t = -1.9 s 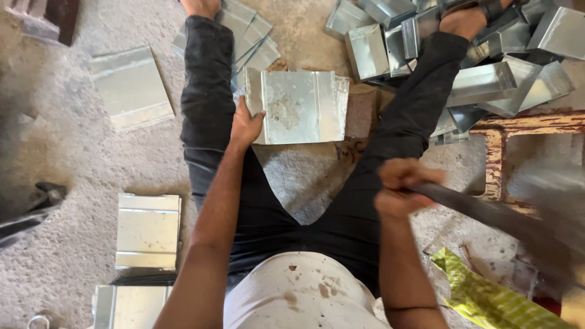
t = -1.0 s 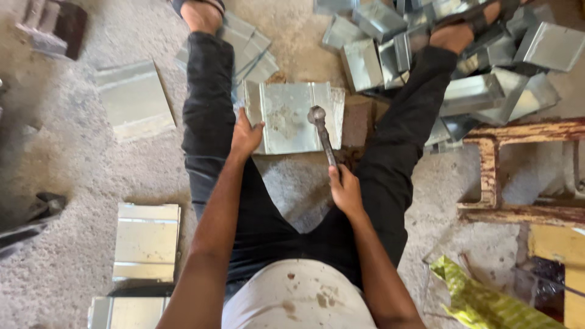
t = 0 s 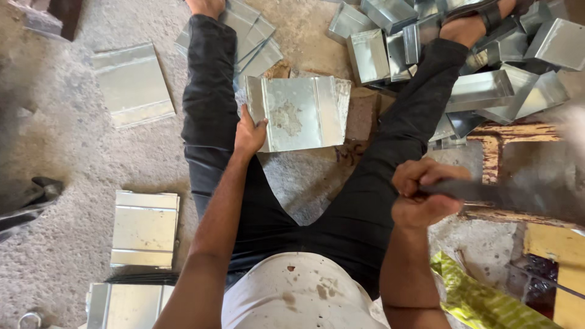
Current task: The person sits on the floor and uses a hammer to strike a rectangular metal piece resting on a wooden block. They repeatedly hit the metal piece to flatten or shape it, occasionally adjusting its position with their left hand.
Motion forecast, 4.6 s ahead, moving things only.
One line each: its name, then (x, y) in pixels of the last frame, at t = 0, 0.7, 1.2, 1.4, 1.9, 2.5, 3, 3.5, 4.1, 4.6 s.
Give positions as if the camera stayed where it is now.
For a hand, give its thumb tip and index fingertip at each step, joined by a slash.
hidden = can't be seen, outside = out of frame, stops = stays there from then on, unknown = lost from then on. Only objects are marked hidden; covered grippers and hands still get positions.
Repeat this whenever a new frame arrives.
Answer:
ball-peen hammer: (494, 195) (524, 204) (451, 106) (526, 217) (460, 121) (400, 100) (337, 123) (484, 172) (517, 184) (437, 85)
right hand: (441, 203)/(420, 176) (475, 204)/(450, 172) (430, 155)/(407, 159) (469, 203)/(452, 172) (431, 165)/(410, 158) (393, 148)/(382, 151) (345, 144)/(343, 153) (411, 170)/(404, 155) (460, 181)/(434, 158) (409, 145)/(393, 146)

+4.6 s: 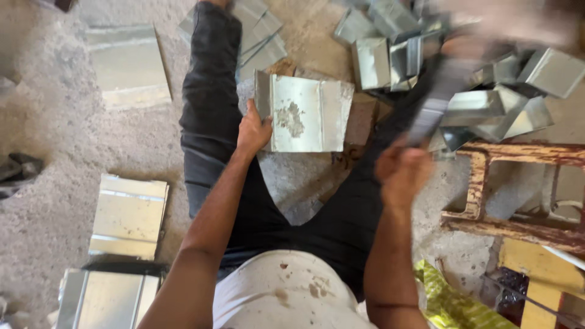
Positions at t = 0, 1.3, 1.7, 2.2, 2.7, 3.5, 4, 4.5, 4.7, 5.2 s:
ball-peen hammer: (443, 91) (357, 94) (423, 158) (455, 220) (370, 142) (366, 184) (366, 165) (375, 157) (374, 154) (352, 147)
creased rectangular metal sheet: (301, 113) (298, 107) (298, 101) (289, 100) (285, 101) (328, 103) (329, 104) (330, 100) (339, 93) (310, 85)
left hand: (268, 116)/(250, 96) (267, 109)/(247, 88) (268, 104)/(251, 84) (258, 101)/(241, 81) (256, 107)/(241, 87) (307, 141)/(312, 131) (330, 155)/(341, 147) (330, 147)/(345, 140) (326, 142)/(344, 135) (303, 134)/(326, 126)
right hand: (411, 147)/(394, 147) (362, 136)/(354, 147) (412, 174)/(393, 160) (431, 230)/(413, 196) (363, 156)/(352, 160) (369, 176)/(360, 185) (359, 157)/(356, 164) (379, 172)/(381, 174) (367, 149)/(372, 148) (343, 144)/(354, 136)

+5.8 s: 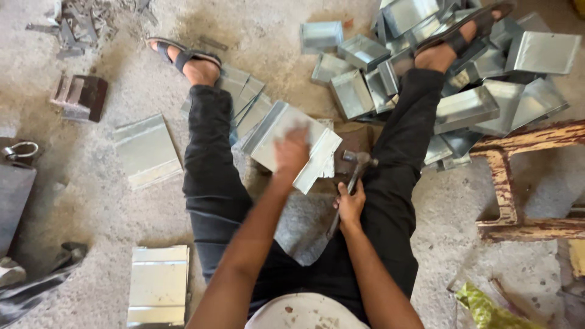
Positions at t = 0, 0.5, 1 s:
ball-peen hammer: (352, 183) (357, 179) (315, 156)
left hand: (309, 147)/(305, 122) (278, 151)/(245, 147) (280, 153)/(250, 152)
right hand: (339, 183)/(352, 173) (341, 182)/(357, 167) (309, 158)/(315, 144)

